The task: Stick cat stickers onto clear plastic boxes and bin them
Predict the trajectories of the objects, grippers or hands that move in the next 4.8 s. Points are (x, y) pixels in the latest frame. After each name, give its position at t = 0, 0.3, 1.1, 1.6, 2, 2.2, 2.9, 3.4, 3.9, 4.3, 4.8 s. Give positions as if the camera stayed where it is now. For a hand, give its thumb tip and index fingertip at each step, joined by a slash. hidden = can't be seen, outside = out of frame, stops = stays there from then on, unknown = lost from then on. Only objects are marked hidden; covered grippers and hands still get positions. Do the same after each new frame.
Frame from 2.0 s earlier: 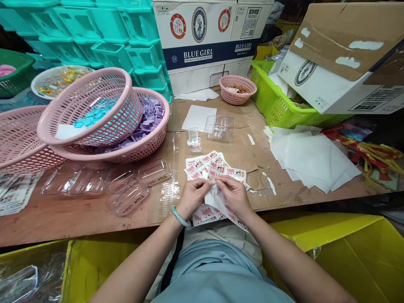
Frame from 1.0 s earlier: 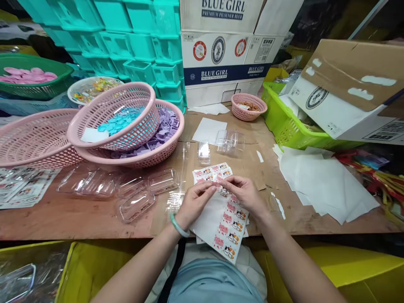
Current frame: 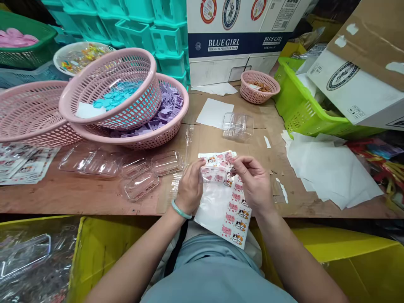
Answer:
clear plastic box: (213, 176) (212, 187) (210, 191) stops
cat sticker: (226, 172) (217, 176) (214, 190) (213, 192) stops
left hand: (199, 179)/(208, 166) (211, 193)/(212, 173) (209, 203)/(211, 180) (208, 205)/(210, 182) (206, 209)/(210, 182) (206, 206)/(210, 181) (204, 202)/(208, 179) (202, 204)/(208, 180) stops
right hand: (232, 165)/(231, 168) (219, 170)/(220, 174) (216, 188)/(220, 191) (213, 190)/(220, 194) (212, 191)/(219, 194) (212, 190)/(219, 193) (220, 190)/(223, 196) (214, 188)/(219, 192) (211, 189)/(218, 193) stops

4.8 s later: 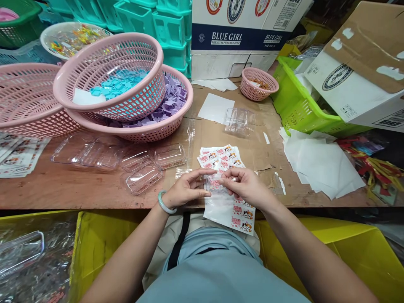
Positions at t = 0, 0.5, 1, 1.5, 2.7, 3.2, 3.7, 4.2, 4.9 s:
cat sticker sheet: (230, 208) (230, 208) (230, 208) (230, 208) (233, 193) (234, 202) (239, 200) (236, 206) (232, 204)
clear plastic box: (216, 183) (216, 181) (220, 182) (212, 181) (187, 133) stops
cat sticker: (219, 183) (217, 184) (220, 184) (214, 182) (187, 133) stops
cat sticker: hidden hidden hidden hidden (233, 162) (231, 169) (232, 172) (233, 167) (272, 124)
left hand: (209, 196)/(214, 173) (215, 183)/(211, 170) (214, 189)/(207, 173) (210, 192)/(204, 174) (227, 178)/(222, 174) unknown
right hand: (217, 179)/(223, 185) (220, 182)/(221, 180) (233, 179)/(243, 170) (224, 177)/(222, 165) (229, 183)/(234, 162) (224, 180)/(223, 168) (232, 173)/(225, 170) (232, 179)/(228, 166) (268, 127)/(271, 126)

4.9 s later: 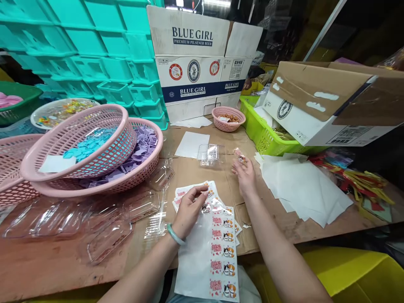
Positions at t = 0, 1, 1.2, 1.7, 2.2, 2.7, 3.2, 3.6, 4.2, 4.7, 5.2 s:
cat sticker sheet: (208, 252) (208, 252) (208, 252) (208, 252) (208, 252) (208, 252) (208, 252) (208, 252) (208, 252) (208, 252) (210, 243)
clear plastic box: (215, 156) (208, 173) (192, 191) (192, 216) (190, 217) (191, 216) (190, 217) (191, 213) (196, 212) (152, 236) (145, 230)
cat sticker: (239, 156) (227, 169) (224, 178) (196, 215) (194, 218) (194, 219) (194, 219) (193, 216) (200, 215) (154, 238) (147, 231)
left hand: (209, 192)/(209, 188) (200, 182)/(191, 169) (185, 205)/(180, 188) (182, 230)/(185, 206) (183, 230)/(186, 207) (182, 231)/(186, 205) (182, 231)/(185, 205) (186, 223)/(188, 207) (188, 230)/(186, 208) (142, 253)/(138, 227) (183, 240)/(183, 222)
right hand: (235, 160)/(241, 156) (208, 185)/(229, 172) (216, 190)/(226, 178) (193, 217)/(197, 218) (192, 217)/(195, 221) (191, 217)/(194, 220) (190, 218)/(193, 220) (191, 219)/(193, 223) (193, 220)/(207, 195) (160, 227)/(160, 213) (222, 282)/(201, 263)

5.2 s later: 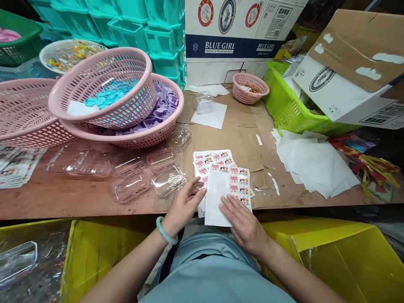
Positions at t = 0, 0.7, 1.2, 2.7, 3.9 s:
cat sticker sheet: (227, 196) (222, 204) (227, 201) (221, 194) (218, 193)
clear plastic box: (205, 107) (205, 107) (205, 107) (205, 107) (230, 147)
clear plastic box: (204, 99) (204, 99) (204, 99) (204, 99) (235, 138)
cat sticker: (239, 171) (222, 171) (231, 158) (229, 158) (256, 140)
left hand: (204, 191)/(202, 178) (219, 174)/(221, 182) (230, 162)/(232, 168) (226, 153)/(225, 155) (237, 126)/(233, 134)
right hand: (234, 224)/(220, 208) (219, 178)/(212, 166) (231, 168)/(228, 158) (221, 167)/(231, 147) (233, 153)/(248, 121)

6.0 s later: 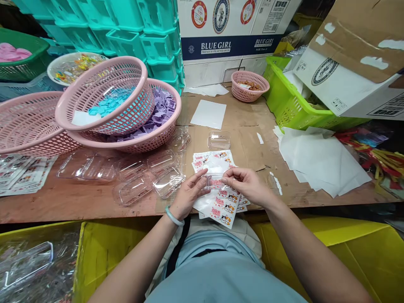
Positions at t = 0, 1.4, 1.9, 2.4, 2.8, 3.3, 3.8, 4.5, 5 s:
cat sticker sheet: (218, 194) (218, 194) (218, 194) (218, 194) (218, 190) (215, 177) (215, 176) (209, 176) (204, 178)
clear plastic box: (213, 182) (217, 178) (213, 179) (154, 162) (159, 162) stops
cat sticker: (218, 183) (220, 181) (215, 180) (156, 163) stops
left hand: (206, 178)/(208, 170) (215, 185)/(208, 174) (211, 189)/(205, 176) (157, 172)/(142, 158) (192, 187)/(190, 169) (215, 192)/(219, 191) (224, 195)/(221, 189) (220, 197)/(220, 186) (224, 202)/(222, 189)
right hand: (221, 178)/(225, 185) (228, 181)/(228, 169) (227, 177)/(226, 167) (184, 165)/(180, 155) (215, 190)/(216, 169) (235, 200)/(220, 190) (224, 206)/(230, 191) (224, 202)/(226, 185) (228, 200)/(226, 190)

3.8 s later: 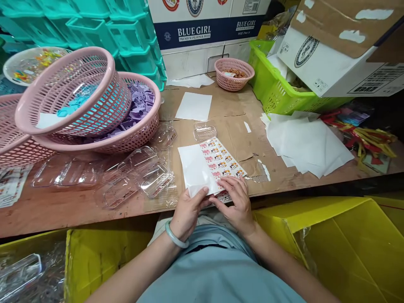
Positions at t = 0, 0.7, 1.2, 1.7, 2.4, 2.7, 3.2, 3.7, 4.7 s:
cat sticker sheet: (203, 169) (196, 170) (191, 172) (203, 174) (207, 170) stops
clear plastic box: (205, 132) (205, 132) (205, 132) (205, 132) (205, 132) (205, 132) (204, 147) (201, 176) (200, 177)
cat sticker: (224, 185) (218, 183) (216, 184) (234, 179) (209, 171) (231, 157) (237, 147) (207, 173) (202, 178)
left hand: (210, 187)/(208, 182) (205, 189)/(205, 179) (209, 194)/(208, 181) (210, 196)/(211, 189) (198, 172)/(205, 173) (209, 154)/(208, 148) (213, 146)/(209, 138) (195, 169)/(203, 163) (196, 170)/(205, 165)
right hand: (212, 198)/(217, 183) (211, 194)/(212, 177) (215, 192)/(212, 182) (242, 172)/(236, 172) (201, 193)/(211, 165) (236, 149)/(235, 151) (239, 140)/(239, 144) (209, 169)/(213, 173) (199, 174)/(209, 179)

